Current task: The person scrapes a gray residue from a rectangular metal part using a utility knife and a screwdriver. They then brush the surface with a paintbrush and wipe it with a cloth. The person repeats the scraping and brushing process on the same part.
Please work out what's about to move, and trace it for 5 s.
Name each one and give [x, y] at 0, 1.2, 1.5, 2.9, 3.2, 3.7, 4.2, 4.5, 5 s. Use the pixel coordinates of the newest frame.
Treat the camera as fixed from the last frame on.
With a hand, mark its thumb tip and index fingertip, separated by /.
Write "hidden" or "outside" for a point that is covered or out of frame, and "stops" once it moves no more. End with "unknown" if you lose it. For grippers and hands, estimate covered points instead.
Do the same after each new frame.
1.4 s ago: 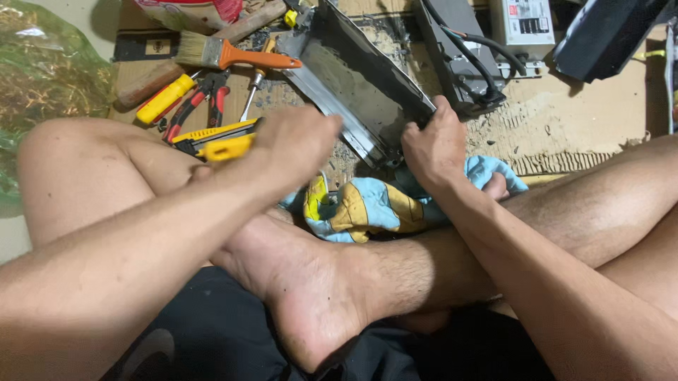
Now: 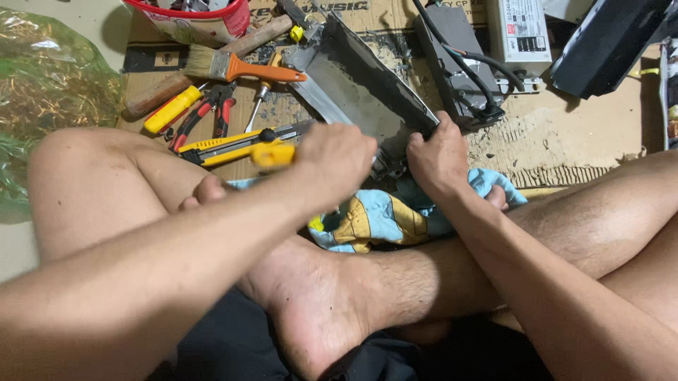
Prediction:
rectangular gray metal casing: [360, 93] [363, 89] [363, 89] [367, 92] [368, 89] [368, 92] [367, 92] [375, 100] [366, 115]
yellow-handled scraping knife: [284, 155] [299, 129] [293, 130] [297, 188] [289, 174] [279, 169] [291, 183] [245, 182] [333, 116]
orange-handled paintbrush: [237, 68] [237, 68] [237, 68] [237, 68] [237, 68] [237, 68] [237, 68] [237, 68] [223, 82]
left hand: [361, 157]/[354, 169] [366, 154]/[361, 161] [363, 144]/[358, 154] [366, 171]/[369, 179] [350, 171]/[353, 180] [350, 166]/[351, 176] [363, 173]/[366, 184] [364, 165]/[372, 172] [325, 114]/[335, 125]
right hand: [421, 135]/[427, 127] [421, 138]/[426, 129] [422, 136]/[427, 128] [423, 137]/[430, 127] [423, 137]/[430, 126] [423, 136]/[431, 127] [423, 140]/[427, 132] [414, 129]/[426, 124] [412, 121]/[435, 121]

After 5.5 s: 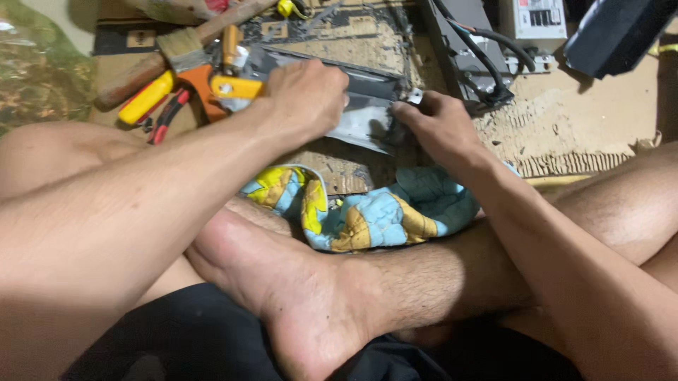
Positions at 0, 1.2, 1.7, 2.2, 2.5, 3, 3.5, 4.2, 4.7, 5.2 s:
rectangular gray metal casing: [344, 104] [329, 111] [323, 110] [320, 109] [323, 107] [321, 109] stops
yellow-handled scraping knife: [250, 90] [237, 89] [237, 94] [236, 103] [230, 99] [237, 109] [255, 112] [243, 89] [247, 93] [245, 101]
orange-handled paintbrush: [197, 78] [191, 63] stops
left hand: [344, 100]/[329, 114] [333, 101]/[326, 111] [334, 115]/[326, 122] [334, 122]/[324, 128] [331, 99]/[323, 113] [333, 129]/[324, 130] [346, 121]/[339, 130] [336, 96]/[326, 102] [340, 104]/[333, 109] [333, 113]/[325, 117]
right hand: [393, 105]/[396, 111] [390, 107]/[394, 109] [391, 108]/[395, 112] [390, 105]/[392, 113] [393, 98]/[390, 103] [391, 98]/[389, 99] [388, 96]/[385, 96] stops

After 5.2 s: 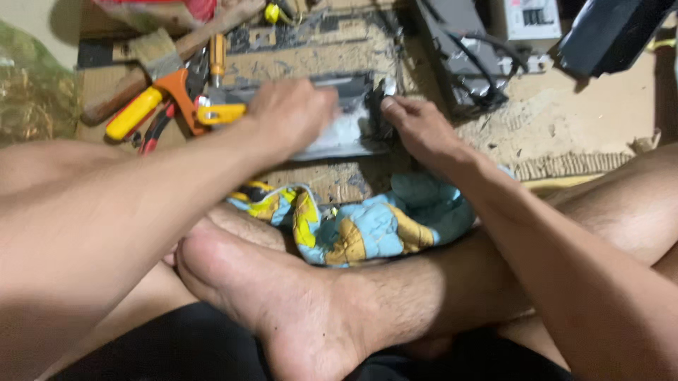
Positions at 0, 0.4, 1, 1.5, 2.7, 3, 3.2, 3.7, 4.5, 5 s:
yellow-handled scraping knife: [234, 113] [234, 117] [234, 111] [230, 114] [230, 131] [235, 118] [237, 127] [234, 120] [219, 112] [234, 135]
left hand: [324, 121]/[316, 126] [332, 124]/[325, 133] [337, 121]/[321, 124] [329, 129]/[319, 134] [332, 134]/[318, 145] [332, 124]/[313, 142] [327, 135]/[317, 148] [325, 117]/[315, 129] [318, 123]/[309, 134] [333, 129]/[323, 142]

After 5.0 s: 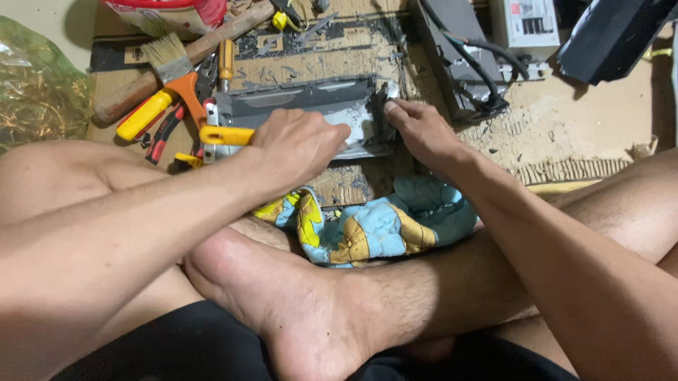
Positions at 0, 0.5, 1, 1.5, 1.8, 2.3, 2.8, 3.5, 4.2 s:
yellow-handled scraping knife: [242, 137] [247, 118] [255, 118] [261, 116] [261, 103] [260, 114] [258, 102] [257, 101] [229, 123]
left hand: [338, 132]/[328, 145] [334, 111]/[330, 122] [353, 126]/[337, 142] [350, 122]/[336, 133] [332, 113]/[330, 124] [334, 138]/[329, 142] [347, 113]/[330, 126] [342, 115]/[333, 126] [318, 121]/[317, 132]

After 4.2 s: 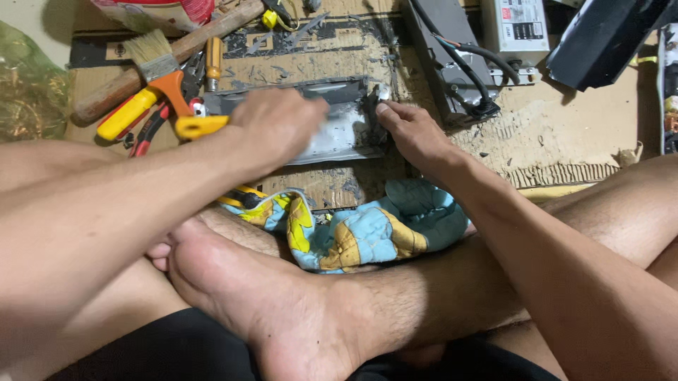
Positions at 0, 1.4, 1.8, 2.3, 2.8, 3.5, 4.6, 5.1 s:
yellow-handled scraping knife: [216, 125] [248, 126] [234, 101] [236, 120] [248, 115] [241, 123] [250, 106] [251, 117]
left hand: [308, 124]/[307, 135] [349, 139]/[335, 138] [329, 140]/[309, 148] [346, 146]/[330, 148] [347, 140]/[325, 148] [333, 134]/[312, 150] [344, 128]/[324, 138] [339, 128]/[328, 136]

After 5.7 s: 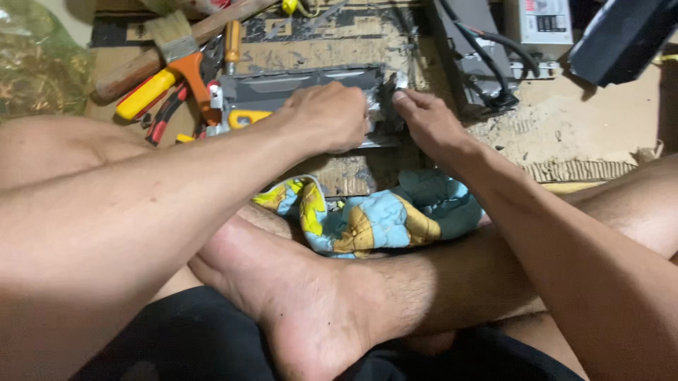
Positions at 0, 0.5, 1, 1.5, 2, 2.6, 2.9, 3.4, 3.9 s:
yellow-handled scraping knife: [258, 119] [259, 102] [266, 130] [260, 94] [266, 93] [266, 99] [266, 101] [283, 128] [290, 126]
left hand: [359, 130]/[351, 134] [355, 108]/[336, 123] [351, 123]/[343, 135] [350, 100]/[335, 114] [356, 110]/[342, 124] [352, 113]/[339, 127] [346, 119]/[336, 131] [371, 114]/[355, 129] [356, 104]/[357, 115]

